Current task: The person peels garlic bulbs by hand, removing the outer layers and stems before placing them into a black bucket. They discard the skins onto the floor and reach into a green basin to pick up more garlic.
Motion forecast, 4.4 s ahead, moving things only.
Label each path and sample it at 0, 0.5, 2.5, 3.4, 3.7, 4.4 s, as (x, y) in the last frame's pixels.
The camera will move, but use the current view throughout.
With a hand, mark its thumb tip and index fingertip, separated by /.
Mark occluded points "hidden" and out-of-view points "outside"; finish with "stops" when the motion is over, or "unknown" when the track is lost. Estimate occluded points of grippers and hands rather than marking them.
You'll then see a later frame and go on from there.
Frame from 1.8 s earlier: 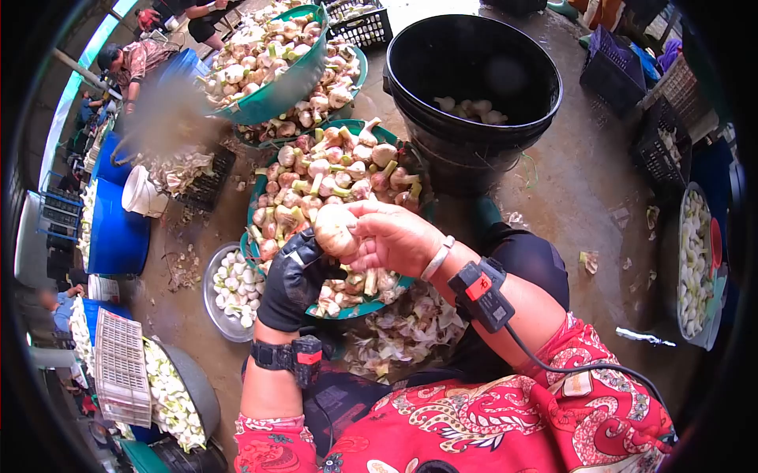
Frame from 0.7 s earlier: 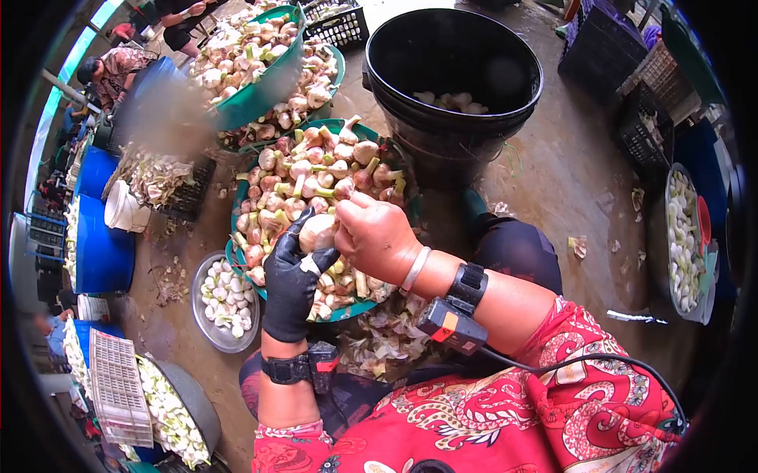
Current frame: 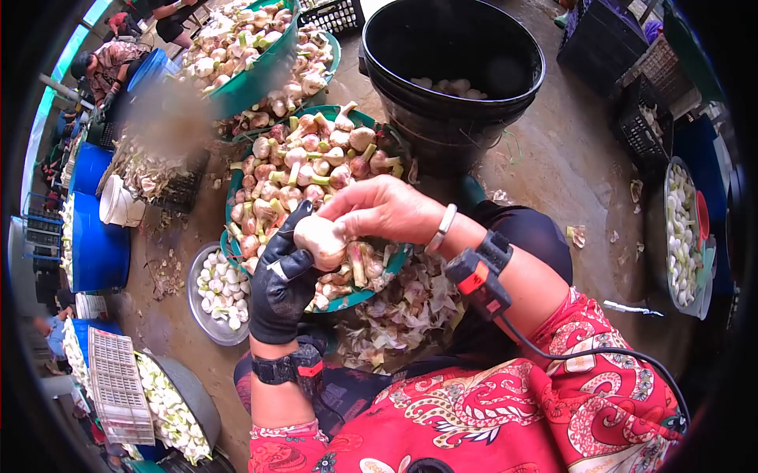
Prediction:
pink-streaked garlic bulb with green stem: hidden hidden hidden (357, 255) (337, 223) (317, 228)
left hand: (304, 253)/(308, 209) (343, 264)/(316, 212) (282, 252)/(315, 206) (365, 264)/(351, 252) (319, 240)/(324, 234) (305, 245)/(306, 236)
right hand: (340, 233)/(327, 225) (342, 242)/(348, 234) (372, 163)/(368, 161) (383, 200)/(386, 197) (363, 212)/(358, 179) (337, 237)/(293, 205)

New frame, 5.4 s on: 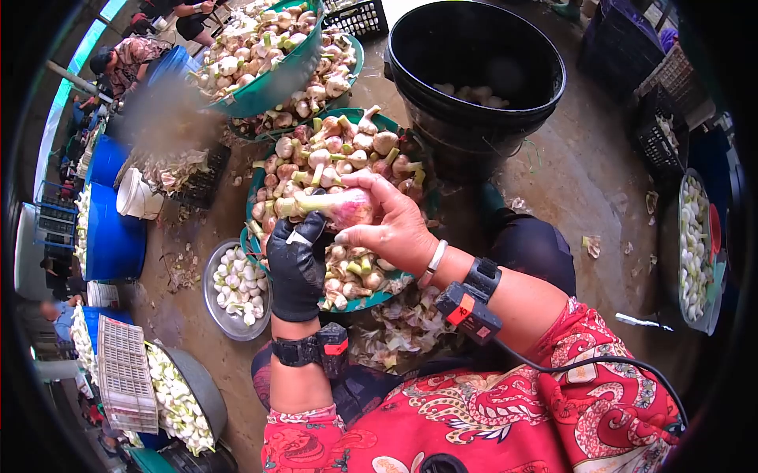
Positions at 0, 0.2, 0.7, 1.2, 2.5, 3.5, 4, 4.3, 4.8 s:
pink-streaked garlic bulb with green stem: (348, 208) (347, 204) (356, 221) (357, 210) (359, 241) (345, 233) (359, 264) (346, 228) (317, 219)
left hand: (321, 222)/(323, 202) (317, 226)/(322, 207) (308, 226)/(312, 211) (338, 243)/(338, 225) (329, 240)/(330, 232) (322, 246)/(327, 232) (288, 242)/(287, 213) (331, 251)/(320, 206) (297, 233)/(302, 214)
right hand: (340, 239)/(341, 183) (340, 235)/(341, 180) (359, 197)/(347, 208) (360, 205)/(358, 209) (358, 214)/(342, 235) (356, 214)/(332, 211) (378, 223)/(326, 259) (354, 229)/(339, 211) (379, 241)/(370, 230)

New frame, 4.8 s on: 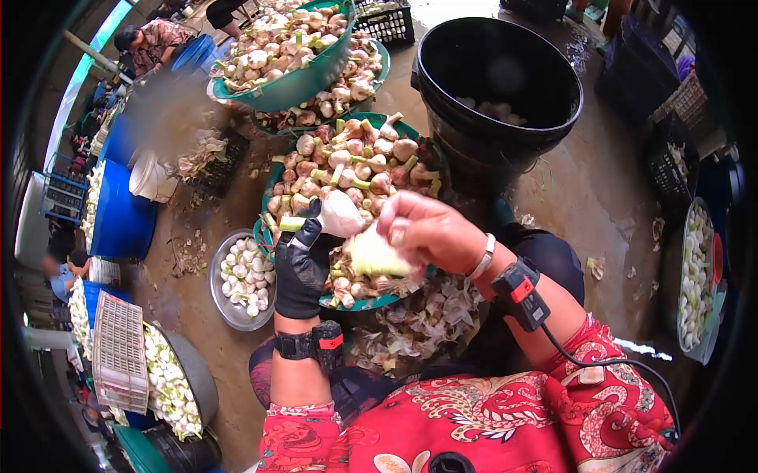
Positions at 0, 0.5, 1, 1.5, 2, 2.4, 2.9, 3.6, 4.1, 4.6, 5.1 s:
pink-streaked garlic bulb with green stem: (339, 214) (386, 221) (376, 221) (372, 200) (387, 210) (400, 242) hidden hidden hidden hidden hidden
small garlic bulb with long stem: hidden hidden hidden hidden hidden hidden hidden (392, 222) (376, 221) (379, 211) (378, 212)
left hand: (318, 226)/(325, 208) (367, 237)/(359, 211) (353, 233)/(349, 211) (337, 219)/(349, 206) (361, 227)/(365, 218) (374, 253)/(365, 232) (403, 234)/(403, 220) (382, 238)/(386, 220) (354, 229)/(361, 218) (355, 221)/(363, 216) (357, 224)/(361, 208)
right hand: (399, 239)/(391, 228) (400, 222)/(401, 211) (410, 244)/(416, 240) (403, 216)/(405, 202) (413, 224)/(409, 209) (466, 144)/(461, 149) (443, 217)/(439, 215) (394, 240)/(392, 199) (384, 204)/(368, 216) (368, 227)/(371, 203) (368, 221)/(364, 197)

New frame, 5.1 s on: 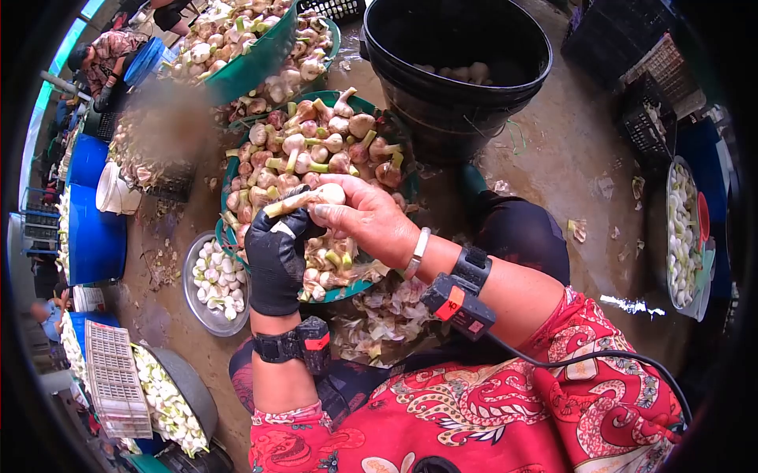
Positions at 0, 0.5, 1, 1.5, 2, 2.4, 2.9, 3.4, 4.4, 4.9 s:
small garlic bulb with long stem: (328, 197) (328, 202) (333, 194) (337, 239) (332, 202) (329, 211) (337, 200) (313, 227) stops
left hand: (306, 214)/(310, 196) (309, 223)/(311, 204) (304, 212)/(305, 190) (288, 233)/(293, 211) (317, 226)/(313, 203) (311, 233)/(318, 214) (323, 239)/(331, 216) (303, 246)/(311, 199) (305, 248)/(300, 205) (304, 246)/(308, 203)
right hand: (317, 210)/(312, 183) (324, 211)/(311, 179) (330, 194)/(324, 181) (337, 216)/(333, 227) (326, 212)/(329, 190) (330, 221)/(315, 199) (346, 217)/(322, 177) (344, 192)/(341, 187) (325, 236)/(332, 245) (356, 206)/(358, 219)

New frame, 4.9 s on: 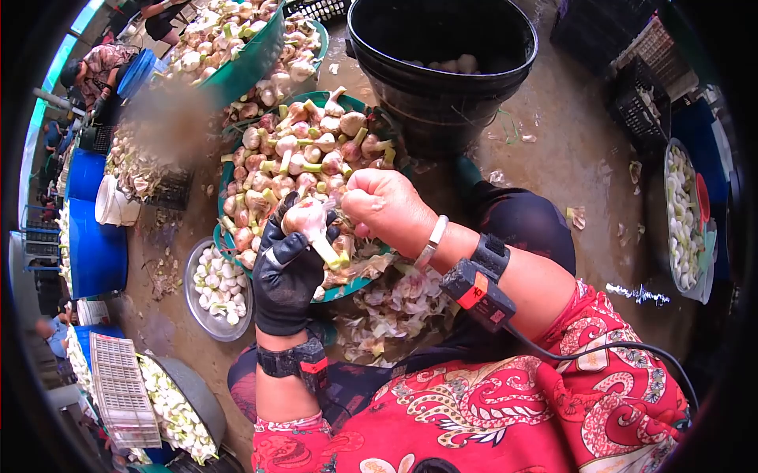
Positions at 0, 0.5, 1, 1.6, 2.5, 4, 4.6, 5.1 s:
small garlic bulb with long stem: (306, 220) (311, 214) (304, 221) (309, 211) (298, 210) (192, 243) hidden hidden
left hand: (294, 241)/(298, 199) (303, 236)/(298, 192) (281, 227)/(301, 210) (283, 225)/(302, 210) (275, 233)/(278, 213) (208, 259)/(199, 236) (221, 257)/(212, 236) (227, 260)/(216, 247)
right hand: (345, 199)/(349, 213) (318, 233)/(330, 250) (319, 236)/(313, 243) (326, 230)/(329, 238) (344, 243)/(350, 239) (445, 110)/(408, 97) (444, 10)/(388, 20) unknown

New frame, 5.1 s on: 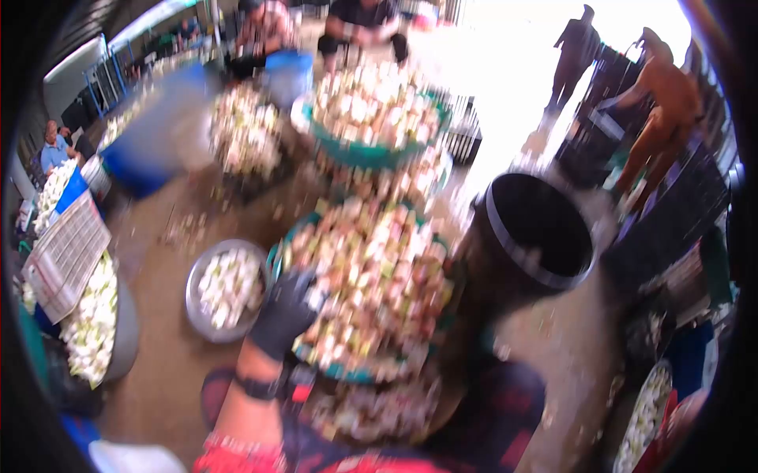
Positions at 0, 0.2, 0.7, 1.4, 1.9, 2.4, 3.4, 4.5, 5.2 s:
tan garlic bulb with stem: hidden hidden hidden hidden hidden hidden (413, 285) (419, 306) (428, 305)
left hand: (324, 291)/(323, 276) (322, 294)/(322, 277) (338, 304)/(332, 282) (369, 359)/(376, 339) (370, 346)/(368, 332) (376, 343)/(369, 334) (392, 283)/(398, 281) (401, 309)/(407, 298) (397, 316)/(398, 308)

